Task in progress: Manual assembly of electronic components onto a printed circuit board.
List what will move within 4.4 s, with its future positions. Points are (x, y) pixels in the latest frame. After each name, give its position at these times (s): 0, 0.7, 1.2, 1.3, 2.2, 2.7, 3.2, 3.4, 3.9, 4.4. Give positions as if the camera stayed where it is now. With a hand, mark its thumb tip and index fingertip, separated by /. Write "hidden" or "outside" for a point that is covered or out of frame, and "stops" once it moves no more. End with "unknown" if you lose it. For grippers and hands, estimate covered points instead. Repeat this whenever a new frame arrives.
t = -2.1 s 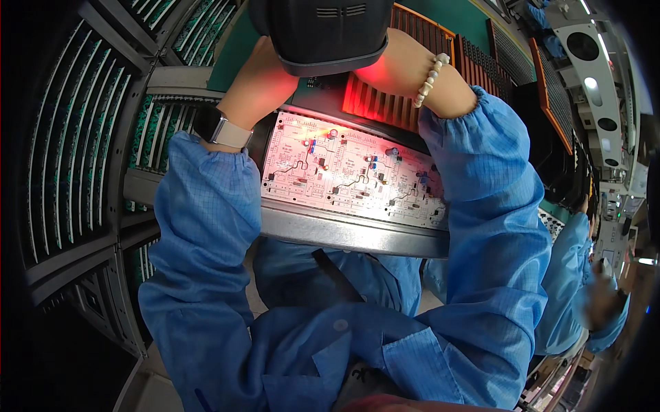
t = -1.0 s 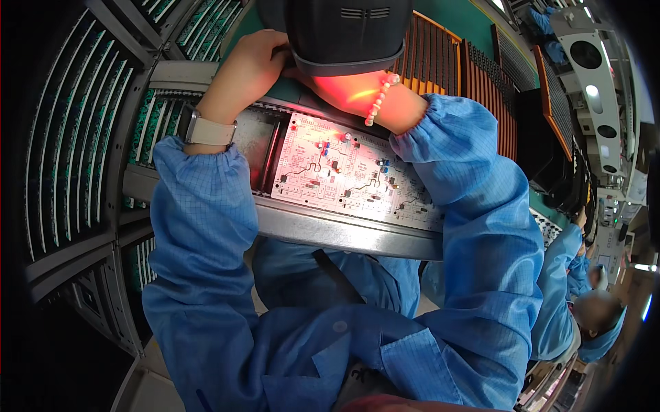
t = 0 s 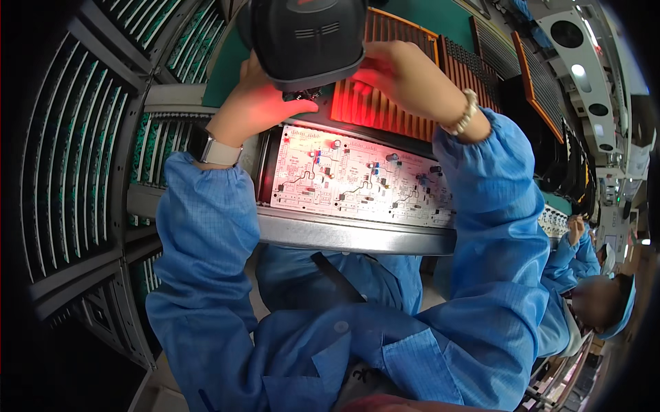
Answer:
left hand: (309, 115)/(306, 64) (291, 97)/(291, 82) (262, 135)/(268, 122) (262, 159)/(269, 145) (293, 168)/(292, 160) (293, 170)/(292, 162) (240, 181)/(235, 172) (162, 263)/(164, 259) (149, 279)/(154, 271) (183, 283)/(187, 274)
right hand: (358, 73)/(350, 64) (506, 236)/(502, 228) (463, 237)/(461, 232) (460, 237)/(458, 231) (461, 240)/(458, 234) (456, 244)/(457, 239) (455, 242)/(454, 237) (462, 238)/(459, 229) (484, 222)/(486, 213) (480, 221)/(481, 212)

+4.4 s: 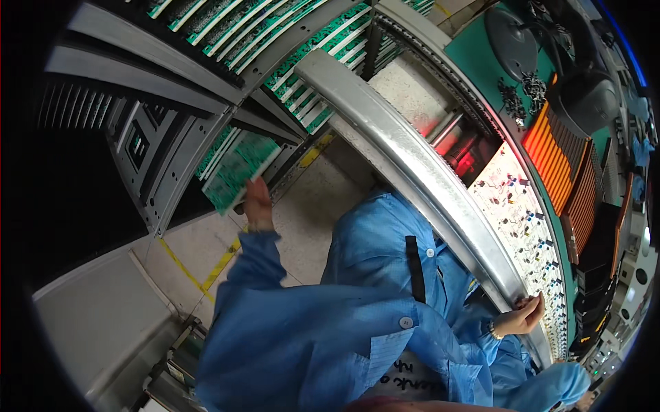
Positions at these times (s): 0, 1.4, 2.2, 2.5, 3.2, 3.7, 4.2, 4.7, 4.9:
white circuit board with green underside: (240, 170) (456, 72) (464, 75) (483, 78) (456, 70) (508, 96) (532, 121) (544, 135) (546, 142)
left hand: (242, 182)/(250, 176) (348, 53)/(362, 36) (340, 45)/(356, 33) (358, 46)/(374, 35) (325, 41)/(336, 25) (390, 54)/(404, 39) (437, 75)/(449, 62) (476, 94)/(486, 80) (484, 103)/(494, 90)
right hand: (537, 299)/(541, 292) (519, 121)/(509, 110) (530, 135)/(516, 119) (544, 140)/(532, 131) (527, 133)/(512, 118) (556, 150)/(546, 146) (571, 175)/(564, 172) (573, 195)/(566, 191) (574, 199)/(567, 196)

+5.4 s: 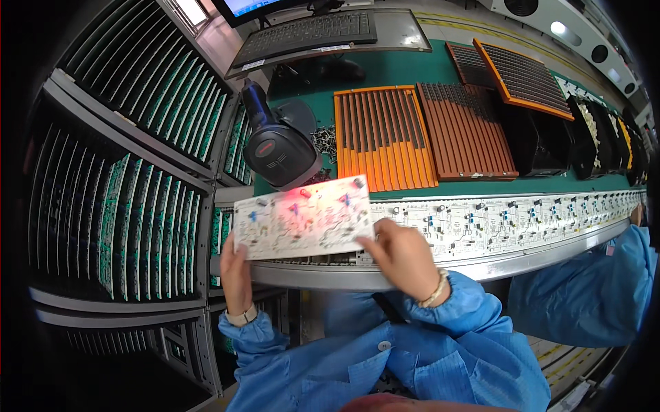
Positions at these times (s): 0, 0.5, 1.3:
white circuit board with green underside: (303, 219) (287, 236) (297, 234)
left hand: (243, 248)/(240, 227) (237, 242)/(228, 237) (248, 238)/(240, 232)
right hand: (360, 242)/(377, 239) (330, 265)/(353, 265) (339, 266)/(358, 270)

